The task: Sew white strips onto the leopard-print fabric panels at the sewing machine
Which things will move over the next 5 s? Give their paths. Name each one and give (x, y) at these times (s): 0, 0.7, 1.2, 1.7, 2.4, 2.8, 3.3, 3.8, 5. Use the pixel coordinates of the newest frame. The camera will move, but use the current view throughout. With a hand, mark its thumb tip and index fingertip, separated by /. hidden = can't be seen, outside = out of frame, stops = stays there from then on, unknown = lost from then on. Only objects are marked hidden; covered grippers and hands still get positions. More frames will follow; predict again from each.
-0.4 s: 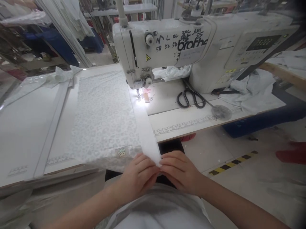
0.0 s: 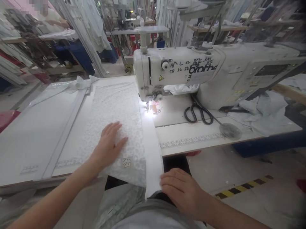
leopard-print fabric panel: (114, 127) (110, 127) (112, 120) (115, 116) (115, 104) (116, 105) (115, 102) (113, 102) (90, 112)
white fabric strip: (151, 140) (147, 138) (144, 127) (143, 115) (140, 103) (139, 104) (137, 96) (137, 94) (95, 136)
left hand: (126, 139)/(124, 127) (144, 152)/(147, 140) (143, 135)/(146, 124) (142, 126)/(144, 119) (142, 122)/(148, 117) (142, 125)/(148, 118) (141, 117)/(147, 111) (140, 117)/(145, 110) (49, 116)/(43, 117)
right hand: (166, 190)/(161, 193) (156, 181)/(155, 188) (155, 150)/(150, 155) (151, 127)/(149, 131) (148, 114)/(146, 117) (151, 118)/(148, 120) (150, 116)/(148, 115) (152, 114)/(151, 114) (100, 158)/(102, 134)

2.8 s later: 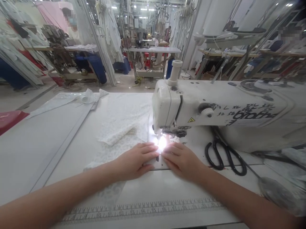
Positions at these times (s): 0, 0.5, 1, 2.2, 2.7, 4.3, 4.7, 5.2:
leopard-print fabric panel: (124, 134) (123, 128) (121, 128) (91, 140) (90, 141) (98, 132) (91, 137) (92, 132)
white fabric strip: (152, 134) (151, 124) (151, 120) (90, 174) (69, 171) (87, 152) (75, 158) (82, 150)
large black scissors: (221, 149) (221, 149) (221, 149) (221, 149) (221, 149) (221, 149) (221, 149) (218, 141)
left hand: (153, 167)/(162, 155) (153, 153)/(161, 144) (151, 152)/(159, 143) (40, 142)/(34, 139) (149, 147)/(152, 135) (152, 149)/(160, 143) (153, 158)/(162, 155) (151, 142)/(158, 141)
right hand: (167, 158)/(161, 158) (165, 154)/(162, 150) (168, 151)/(165, 148) (87, 227)/(100, 175) (159, 173)/(156, 155) (163, 167)/(161, 147) (166, 172)/(161, 156) (206, 151)/(207, 147)

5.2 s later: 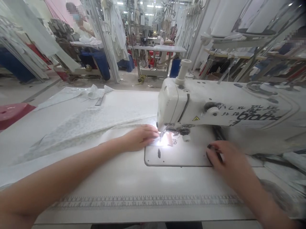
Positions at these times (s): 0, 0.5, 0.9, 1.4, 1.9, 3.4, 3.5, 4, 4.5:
leopard-print fabric panel: (98, 126) (95, 123) (84, 131) (67, 162) (65, 168) (79, 160) (79, 160) (73, 154) (2, 226)
white fabric strip: (88, 142) (60, 151) (76, 147) outside (7, 202) (34, 184) (35, 184) (41, 178) hidden
large black scissors: (220, 141) (220, 148) (208, 179) (171, 212) (162, 219) outside (182, 228) (227, 163) (243, 168)
left hand: (154, 139)/(160, 138) (159, 131)/(167, 128) (150, 140)/(146, 142) (125, 190)/(122, 191) (137, 206)/(134, 206) (143, 208)/(154, 191) (144, 206)/(155, 193) (130, 185)/(150, 176) outside
right hand: (208, 150)/(208, 146) (221, 162)/(227, 159) (205, 188)/(215, 192) outside/(171, 209) outside/(171, 222) outside/(201, 226) outside (225, 168)/(227, 163) unknown

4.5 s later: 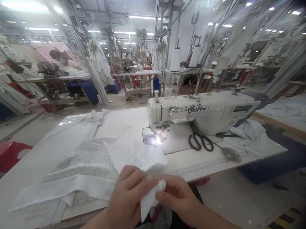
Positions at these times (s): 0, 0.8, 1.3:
leopard-print fabric panel: (100, 162) (94, 197) (89, 197)
white fabric strip: (79, 184) outside outside
left hand: (149, 189)/(158, 181) (173, 219)/(175, 219) (144, 192)/(151, 180)
right hand: (157, 193)/(158, 198) (168, 218)/(172, 206) (155, 203)/(153, 201)

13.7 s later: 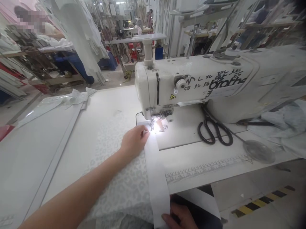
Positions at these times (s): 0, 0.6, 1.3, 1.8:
white fabric strip: (158, 181) (157, 181) (158, 172) (157, 176)
left hand: (149, 133)/(147, 136) (152, 143)/(156, 142) (152, 142)/(156, 132) (152, 148)/(156, 138)

